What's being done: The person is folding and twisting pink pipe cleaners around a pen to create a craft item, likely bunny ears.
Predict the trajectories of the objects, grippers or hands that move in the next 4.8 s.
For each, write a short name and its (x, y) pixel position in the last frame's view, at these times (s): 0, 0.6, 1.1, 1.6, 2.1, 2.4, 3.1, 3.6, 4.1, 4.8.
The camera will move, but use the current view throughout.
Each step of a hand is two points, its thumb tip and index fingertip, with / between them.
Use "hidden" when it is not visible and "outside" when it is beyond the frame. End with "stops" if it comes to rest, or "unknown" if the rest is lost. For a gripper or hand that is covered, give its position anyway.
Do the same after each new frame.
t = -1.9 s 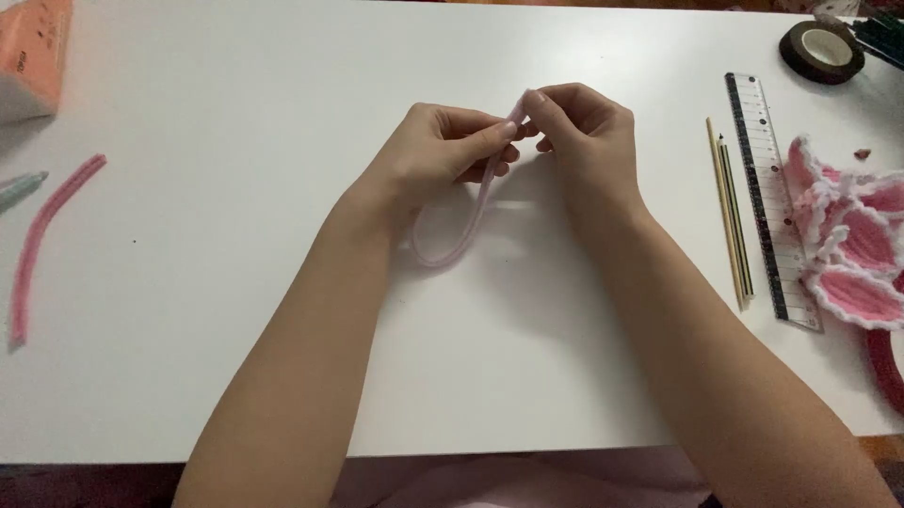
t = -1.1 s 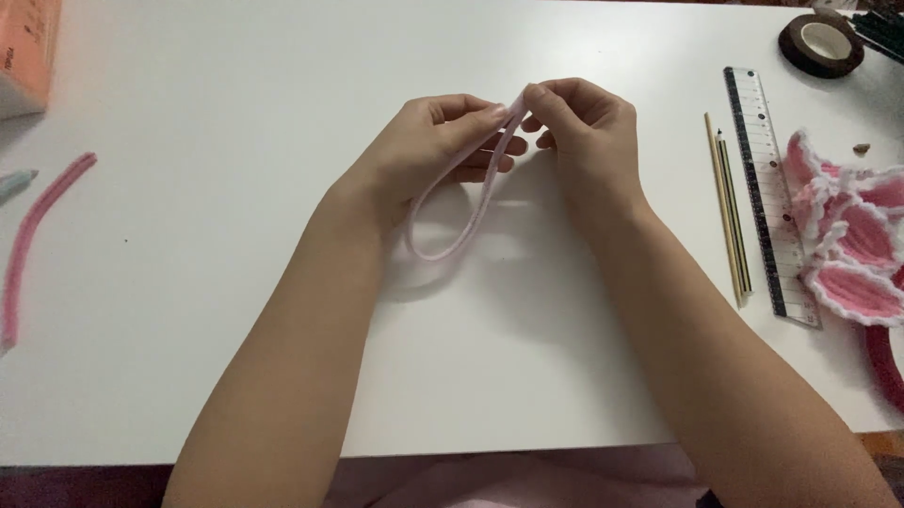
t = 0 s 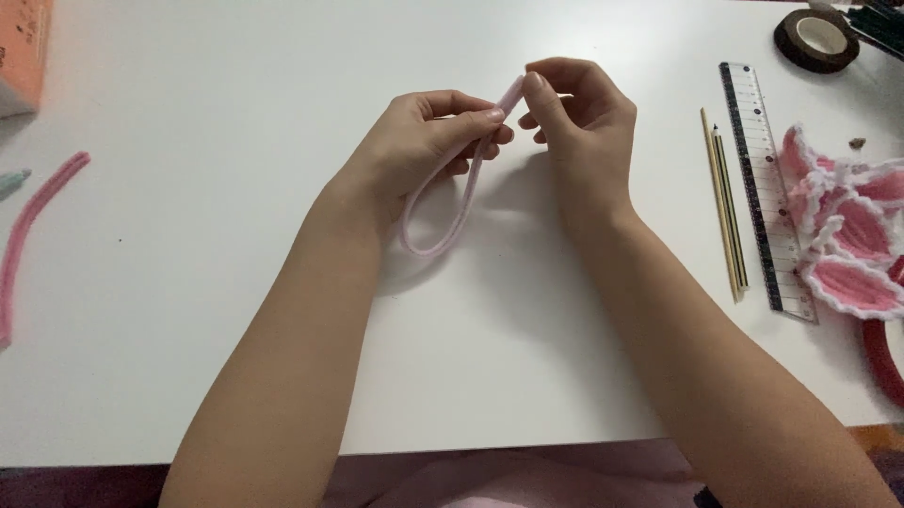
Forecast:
right hand: (530, 82)/(530, 77) (516, 87)/(516, 81) (507, 96)/(514, 79) (503, 91)/(510, 87) (506, 96)/(513, 96) (504, 96)/(509, 93) (502, 95)/(517, 82) (505, 97)/(510, 88) (506, 95)/(515, 87) (514, 88)/(524, 82)

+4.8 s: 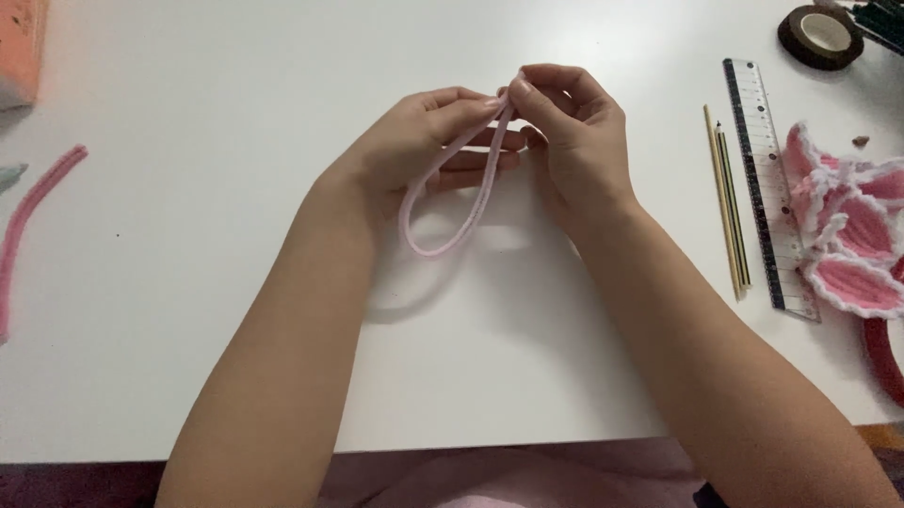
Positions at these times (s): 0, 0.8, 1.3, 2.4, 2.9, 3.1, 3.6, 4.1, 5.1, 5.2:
light pink pipe cleaner: (487, 172) (483, 173) (482, 174) (486, 167) (489, 166) (489, 165) (486, 154) (492, 144) (492, 114) (498, 102)
left hand: (504, 102)/(513, 117) (509, 96)/(512, 108) (514, 102)/(507, 119) (508, 105)/(514, 111) (512, 108)/(512, 121) (511, 110)/(508, 124) (503, 123)/(506, 132) (505, 121)/(500, 136) (495, 115)/(499, 127) (494, 110)/(502, 116)
right hand: (513, 86)/(524, 80) (518, 83)/(528, 83) (521, 82)/(531, 86) (528, 77)/(538, 79) (537, 77)/(555, 65) (538, 77)/(559, 63) (543, 76)/(560, 63) (557, 72)/(572, 61) (552, 53)/(542, 62) (522, 73)/(511, 88)

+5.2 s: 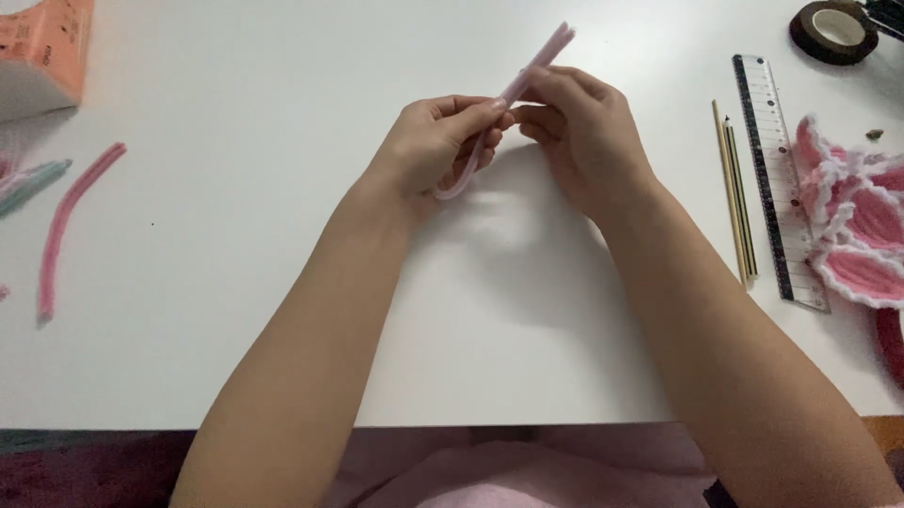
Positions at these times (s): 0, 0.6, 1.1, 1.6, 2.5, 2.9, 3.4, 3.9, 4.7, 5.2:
light pink pipe cleaner: (504, 103) (533, 96) (553, 82) (534, 94) (533, 93) (540, 90) (547, 85) (551, 84) (560, 80) (552, 76)
left hand: (501, 110)/(509, 116) (489, 43)/(491, 91) (446, 98)/(437, 67) (517, 61)/(533, 98) (520, 101)/(513, 108) (516, 102)/(506, 107) (509, 102)/(505, 107) (510, 104)/(500, 108) (512, 104)/(501, 107) (503, 103)/(489, 108)
right hand: (526, 75)/(517, 89) (542, 79)/(539, 86) (567, 65)/(558, 80) (543, 75)/(536, 86) (543, 71)/(539, 90) (555, 65)/(555, 86) (561, 62)/(562, 76) (565, 64)/(565, 72) (574, 59)/(577, 70) (557, 57)/(553, 70)

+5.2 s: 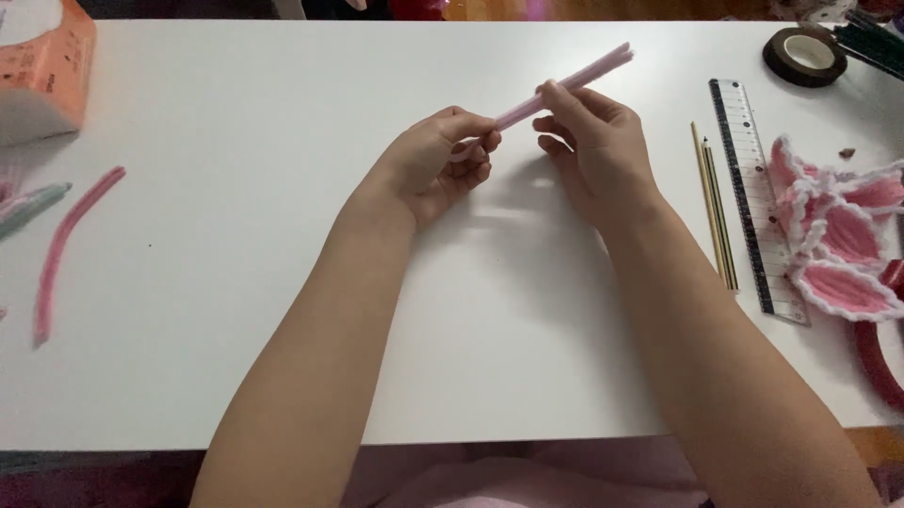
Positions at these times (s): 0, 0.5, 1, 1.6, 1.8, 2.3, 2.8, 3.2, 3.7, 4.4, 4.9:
light pink pipe cleaner: (540, 102) (543, 104) (552, 103) (559, 99) (560, 100) (562, 97) (564, 98) (617, 98) outside outside outside
striped pencil: (720, 213) (720, 213) (720, 213) (720, 213) (720, 213) (720, 213) (720, 213) (720, 213) (720, 213) outside (621, 32)
left hand: (493, 126)/(480, 131) (497, 126)/(483, 131) (505, 119)/(501, 130) (498, 138)/(491, 120) (499, 134)/(491, 123) (495, 136)/(488, 120) (491, 143)/(487, 121) (537, 140)/(533, 121) (758, 213)/(702, 192) (778, 183)/(734, 173) (547, 24)/outside
right hand: (545, 84)/(541, 95) (516, 110)/(510, 125) (516, 110)/(518, 128) (534, 98)/(537, 114) (536, 99)/(537, 115) (537, 98)/(542, 112) (539, 98)/(541, 111) (589, 97)/(590, 109) outside outside outside

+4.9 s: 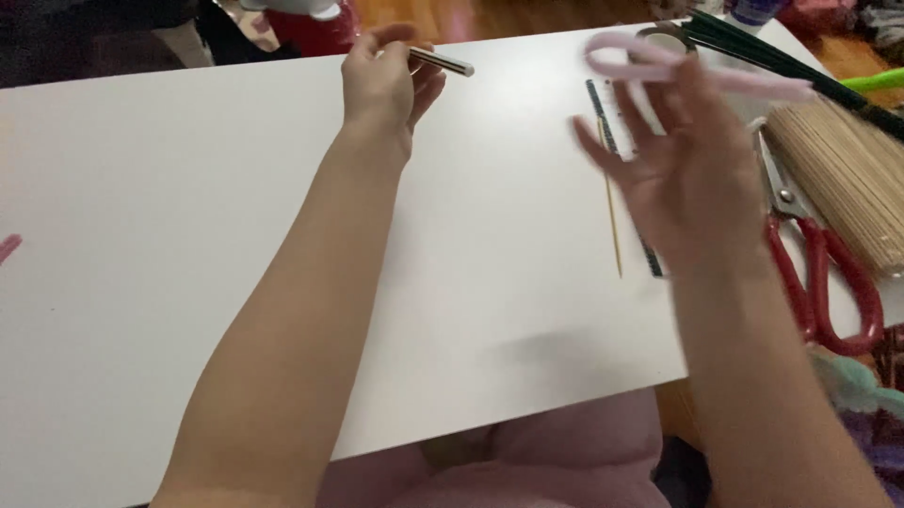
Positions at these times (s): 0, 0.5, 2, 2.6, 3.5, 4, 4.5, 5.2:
light pink pipe cleaner: (698, 73) (475, 85) (518, 85) (484, 92) (475, 95) (473, 98) (474, 95) (470, 90)
striped pencil: (431, 58) (383, 49) (353, 88) (362, 76) (359, 76) (326, 86) (321, 84) (323, 72)
left hand: (403, 55)/(414, 31) (420, 33)/(444, 28) (362, 37)/(402, 114) (388, 44)/(415, 106) (383, 49)/(388, 105) (385, 66)/(398, 111) (377, 58)/(383, 108) (361, 45)/(361, 95)
right hand: (693, 68)/(655, 56) (449, 83)/(429, 73) (517, 74)/(512, 85) (480, 84)/(480, 90) (470, 87)/(475, 95) (466, 88)/(470, 97) (465, 86)/(468, 95) (461, 144)/(457, 141)

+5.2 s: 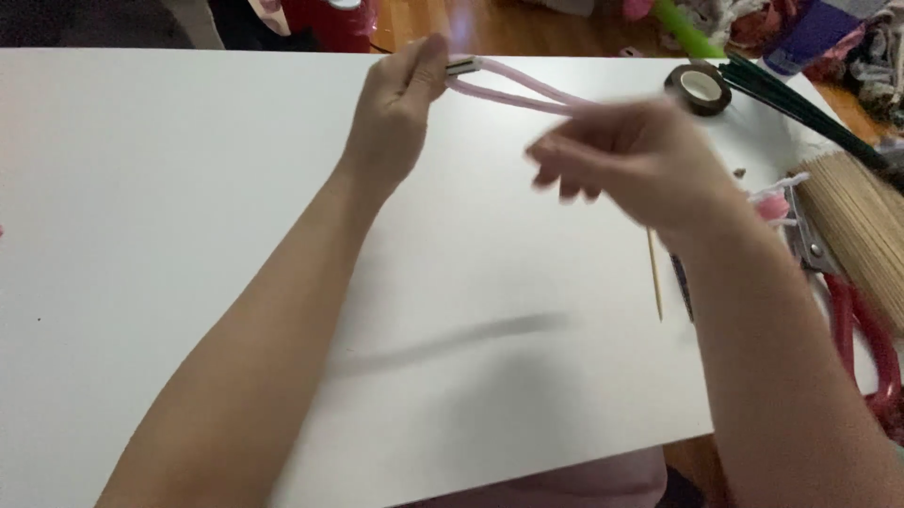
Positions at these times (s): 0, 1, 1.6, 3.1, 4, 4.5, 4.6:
light pink pipe cleaner: (551, 102) (510, 86) (521, 95) (482, 89) (522, 106) (530, 106) (531, 102)
left hand: (440, 37)/(426, 93) (426, 28)/(427, 90) (446, 31)/(429, 93) (440, 35)/(447, 105) (449, 43)/(429, 105) (456, 38)/(459, 105) (460, 29)/(442, 95)
right hand: (538, 159)/(529, 155) (435, 77)/(435, 54) (456, 83)/(467, 73) (485, 94)/(497, 100) (449, 95)/(468, 81) (472, 88)/(497, 87) (477, 81)/(491, 83)

